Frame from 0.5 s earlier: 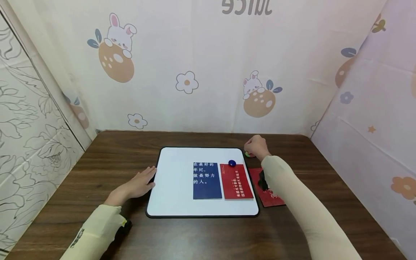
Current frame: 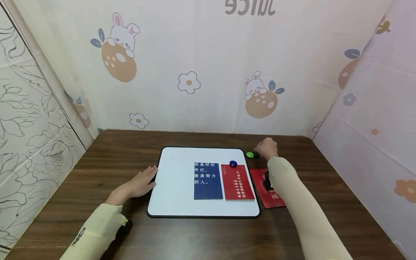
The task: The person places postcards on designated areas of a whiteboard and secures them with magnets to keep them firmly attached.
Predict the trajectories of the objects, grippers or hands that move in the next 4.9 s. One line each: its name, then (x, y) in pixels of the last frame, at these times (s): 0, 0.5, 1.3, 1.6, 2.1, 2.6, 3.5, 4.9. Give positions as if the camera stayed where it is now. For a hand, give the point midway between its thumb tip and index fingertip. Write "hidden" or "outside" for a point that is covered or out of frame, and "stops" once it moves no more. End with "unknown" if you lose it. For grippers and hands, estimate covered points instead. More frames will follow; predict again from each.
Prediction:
black round magnet: (257, 155) (258, 155) (257, 155) (258, 155) (259, 154) (258, 152) (245, 151) (223, 155)

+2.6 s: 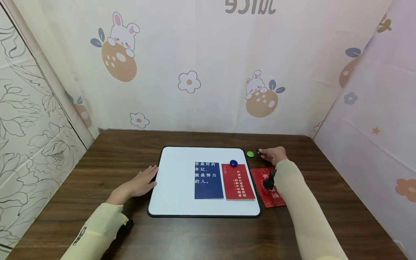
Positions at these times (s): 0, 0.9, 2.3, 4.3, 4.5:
black round magnet: (259, 152) (246, 150) (224, 154) (207, 161) (207, 162)
right hand: (270, 150) (254, 149) (233, 152) (214, 159) (214, 160)

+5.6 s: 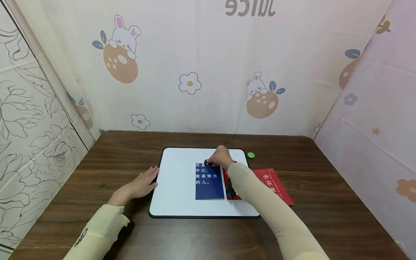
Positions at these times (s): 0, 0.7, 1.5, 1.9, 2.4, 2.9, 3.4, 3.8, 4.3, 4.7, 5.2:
red postcard with large calligraphy: (274, 186) (274, 186) (274, 186) (274, 186) (274, 186) (274, 186) (274, 186) (274, 186) (278, 193) stops
right hand: (215, 161) (218, 158) (236, 155) (248, 157) (263, 161) (274, 169) (281, 174) (283, 178) stops

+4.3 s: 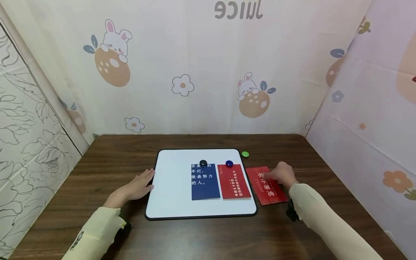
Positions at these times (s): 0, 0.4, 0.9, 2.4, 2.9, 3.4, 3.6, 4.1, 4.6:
red postcard with large calligraphy: (266, 185) (266, 185) (266, 184) (257, 174) (249, 172) (237, 169) (233, 168) (226, 168) (219, 170)
right hand: (276, 179) (276, 180) (277, 177) (271, 164) (263, 162) (254, 161) (248, 161) (242, 160) (235, 161)

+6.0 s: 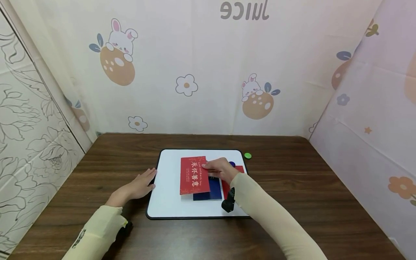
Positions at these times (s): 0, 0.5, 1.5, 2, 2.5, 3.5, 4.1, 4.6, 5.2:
red postcard with large calligraphy: (194, 175) (186, 175) (178, 178) stops
right hand: (211, 164) (203, 164) (195, 166) (193, 169) (193, 171) (192, 170) (190, 170) (192, 164) (217, 152)

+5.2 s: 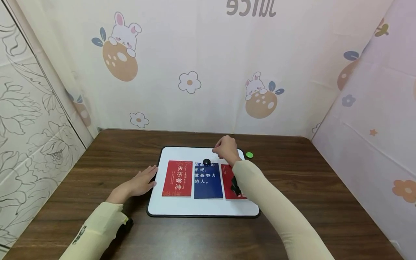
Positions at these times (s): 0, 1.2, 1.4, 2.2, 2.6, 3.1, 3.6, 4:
right hand: (220, 151) (259, 150) (261, 152) (259, 154) (261, 153) (262, 154) (258, 151) (253, 149)

